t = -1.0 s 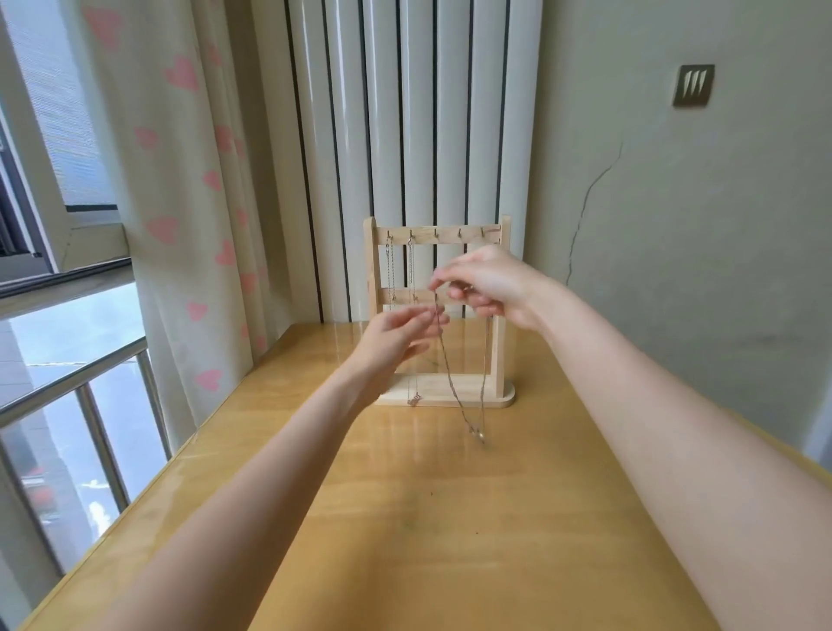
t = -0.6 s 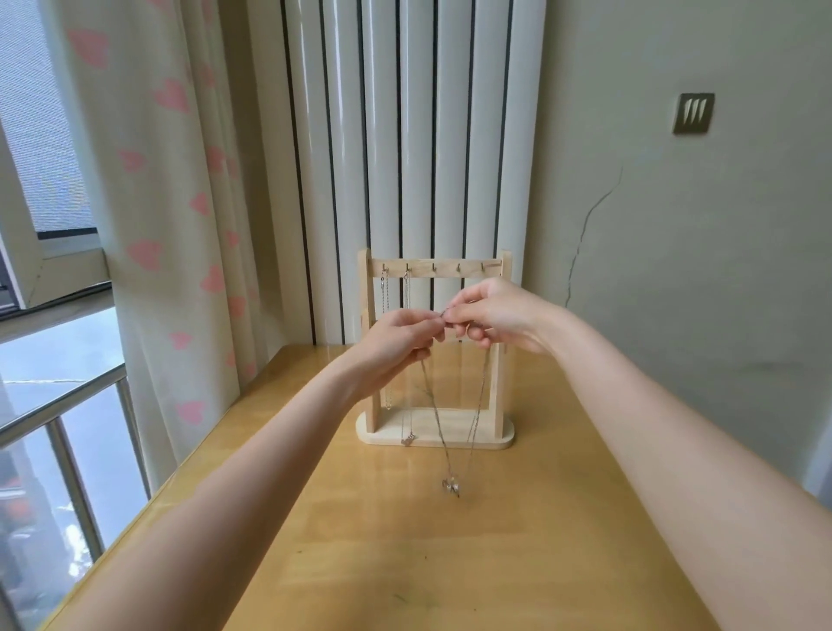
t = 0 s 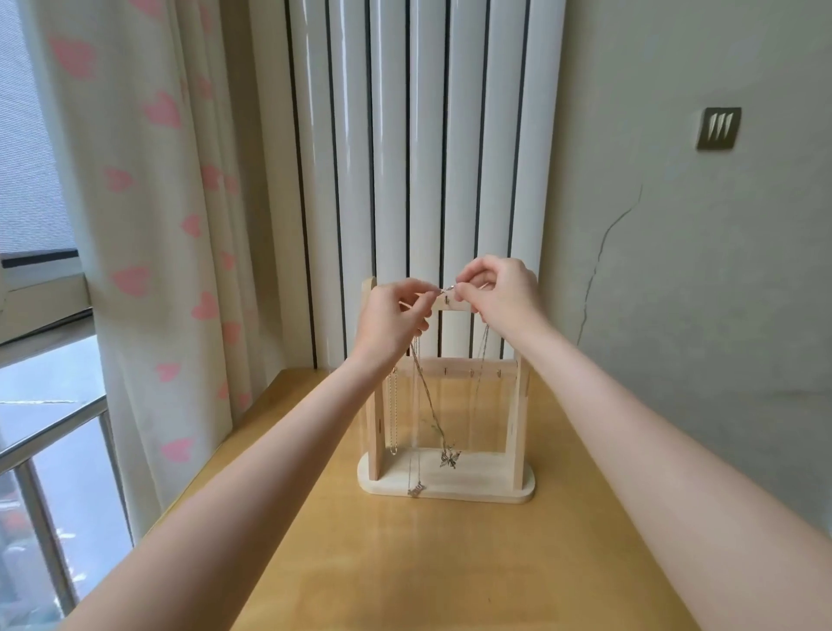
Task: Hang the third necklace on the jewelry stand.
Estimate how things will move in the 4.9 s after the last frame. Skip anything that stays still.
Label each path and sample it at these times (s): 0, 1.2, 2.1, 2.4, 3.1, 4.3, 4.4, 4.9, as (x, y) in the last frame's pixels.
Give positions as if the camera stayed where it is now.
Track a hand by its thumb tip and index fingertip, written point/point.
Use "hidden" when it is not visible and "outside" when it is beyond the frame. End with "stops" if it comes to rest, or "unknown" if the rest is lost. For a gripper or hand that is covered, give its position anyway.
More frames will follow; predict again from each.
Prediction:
silver necklace with butterfly pendant: (442, 397) (446, 381) (448, 391) (448, 398) (440, 401) (442, 404) (442, 403) (443, 382)
left hand: (431, 287)/(440, 292) (433, 308)/(436, 316) (438, 429)/(439, 432) (441, 442)/(438, 451) (435, 448)/(421, 453) (429, 430)/(441, 437) (429, 418)/(441, 423) (437, 421)/(452, 438)
right hand: (455, 285)/(456, 284) (463, 280)/(454, 288) (450, 410)/(451, 421) (450, 456)/(452, 463) (445, 467)/(438, 468) (442, 501)/(444, 485) (446, 499)/(448, 485) (437, 439)/(434, 415)

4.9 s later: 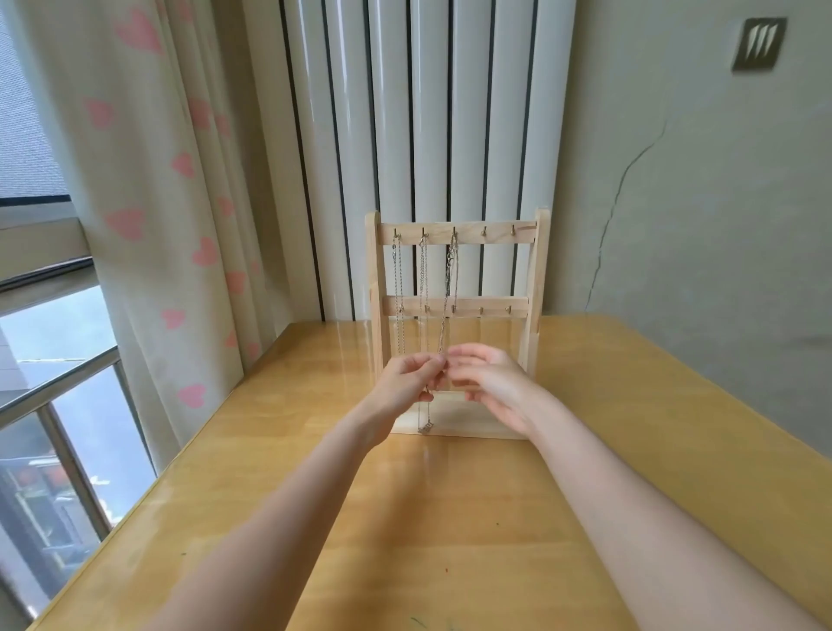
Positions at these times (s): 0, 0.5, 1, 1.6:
left hand: (444, 357)/(459, 373) (436, 367)/(447, 376) (432, 369)/(437, 377) (435, 378)/(438, 388)
right hand: (444, 375)/(441, 353) (448, 366)/(458, 347) (449, 385)/(448, 389) (452, 395)/(452, 396)

